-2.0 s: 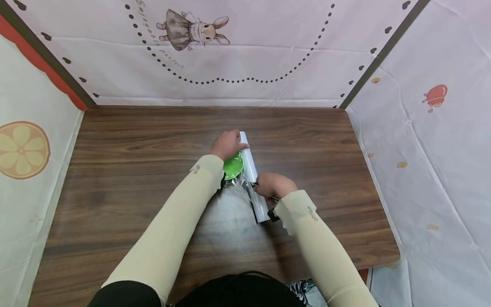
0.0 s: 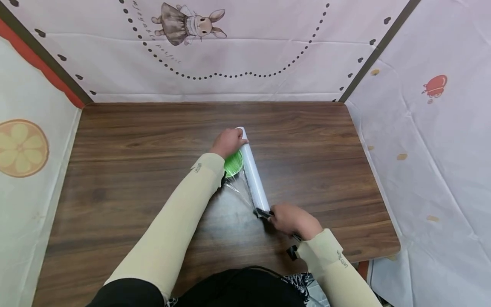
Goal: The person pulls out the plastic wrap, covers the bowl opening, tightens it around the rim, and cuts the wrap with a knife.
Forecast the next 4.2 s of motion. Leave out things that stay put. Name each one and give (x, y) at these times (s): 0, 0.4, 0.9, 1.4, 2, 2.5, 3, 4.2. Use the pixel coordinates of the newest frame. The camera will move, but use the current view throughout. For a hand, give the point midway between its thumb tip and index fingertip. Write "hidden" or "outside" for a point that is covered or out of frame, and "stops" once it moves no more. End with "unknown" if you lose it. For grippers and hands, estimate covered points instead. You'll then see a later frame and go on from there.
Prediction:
black and silver utility knife: (278, 223) (282, 239) (281, 230) (289, 202) (289, 187) (290, 177) (288, 171) (285, 168)
left hand: (234, 142) (232, 142) (231, 142) (227, 139) (208, 137) (194, 144) (193, 146) (192, 154)
right hand: (261, 221) (263, 235) (261, 224) (270, 195) (273, 174) (277, 167) (278, 163) (277, 163)

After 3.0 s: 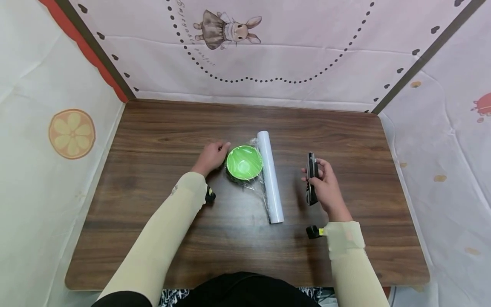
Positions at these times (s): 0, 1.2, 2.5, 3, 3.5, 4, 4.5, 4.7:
white roll of plastic wrap: (270, 176) (270, 176) (270, 176) (270, 176) (269, 176) (271, 177) (281, 173) (286, 173)
right hand: (302, 169) (300, 169) (304, 170) (287, 167) (261, 170) (264, 171) (274, 168) (278, 167)

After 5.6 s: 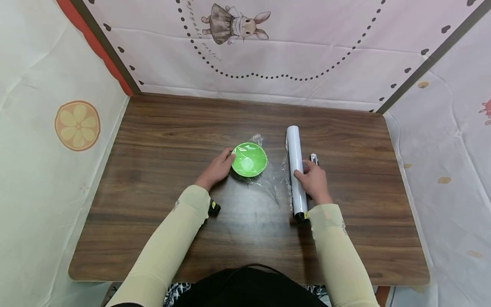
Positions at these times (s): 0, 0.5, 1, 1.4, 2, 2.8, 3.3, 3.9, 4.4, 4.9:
left hand: (226, 150) (227, 150) (226, 145) (248, 150) (264, 178) (255, 174) (259, 169) (251, 157) (245, 150) (245, 147)
right hand: (289, 165) (290, 165) (288, 161) (270, 168) (265, 175) (278, 165) (274, 166) (270, 167) (266, 166) (253, 170)

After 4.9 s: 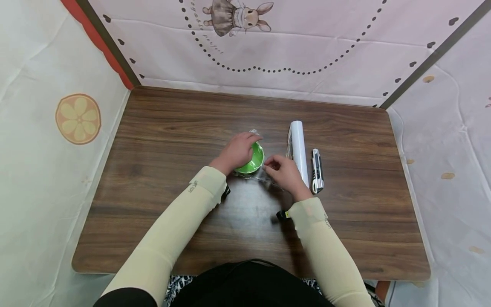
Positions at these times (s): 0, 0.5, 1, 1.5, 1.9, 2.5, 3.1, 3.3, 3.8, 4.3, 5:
green bowl: (247, 157) (248, 157) (246, 163) (251, 168) (256, 168) (260, 183) (262, 191) (258, 182) (256, 173) (260, 175) (262, 180)
clear plastic wrap sheet: (254, 161) (251, 160) (248, 164) (251, 168) (256, 168) (260, 181) (262, 190) (258, 182) (256, 173) (260, 175) (262, 178)
left hand: (247, 142) (245, 142) (234, 149) (233, 151) (234, 151) (241, 163) (243, 167) (237, 161) (231, 157) (235, 156) (232, 161)
right hand: (255, 166) (248, 167) (249, 167) (257, 160) (264, 152) (260, 160) (263, 168) (266, 165) (269, 163) (267, 165) (270, 167)

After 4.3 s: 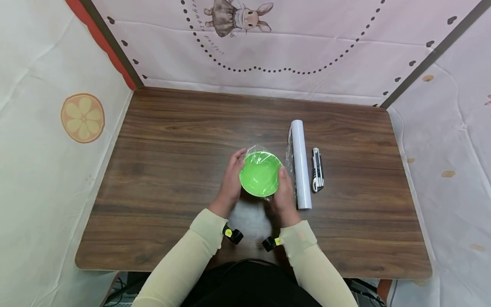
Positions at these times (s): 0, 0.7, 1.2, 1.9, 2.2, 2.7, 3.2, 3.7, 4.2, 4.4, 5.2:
green bowl: (261, 174) (263, 178) (268, 178) (261, 172) (258, 169) (253, 164) (254, 164) (251, 163) (250, 164) (260, 167) (257, 167)
clear plastic wrap sheet: (261, 173) (262, 176) (266, 178) (260, 174) (257, 171) (253, 165) (254, 165) (251, 163) (250, 164) (260, 167) (257, 167)
right hand: (267, 164) (270, 166) (273, 167) (269, 158) (266, 157) (251, 169) (255, 170) (254, 174) (273, 160) (275, 155) (271, 157)

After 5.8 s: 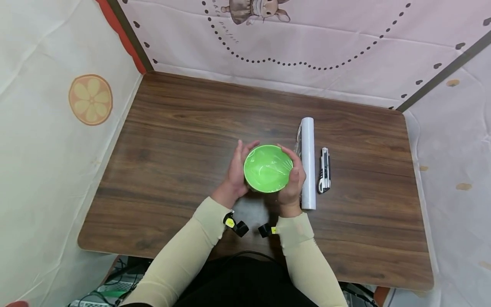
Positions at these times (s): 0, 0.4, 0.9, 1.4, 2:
green bowl: (269, 169) (270, 165) (264, 162) (264, 160) (265, 156)
clear plastic wrap sheet: (269, 169) (270, 165) (264, 162) (264, 160) (265, 155)

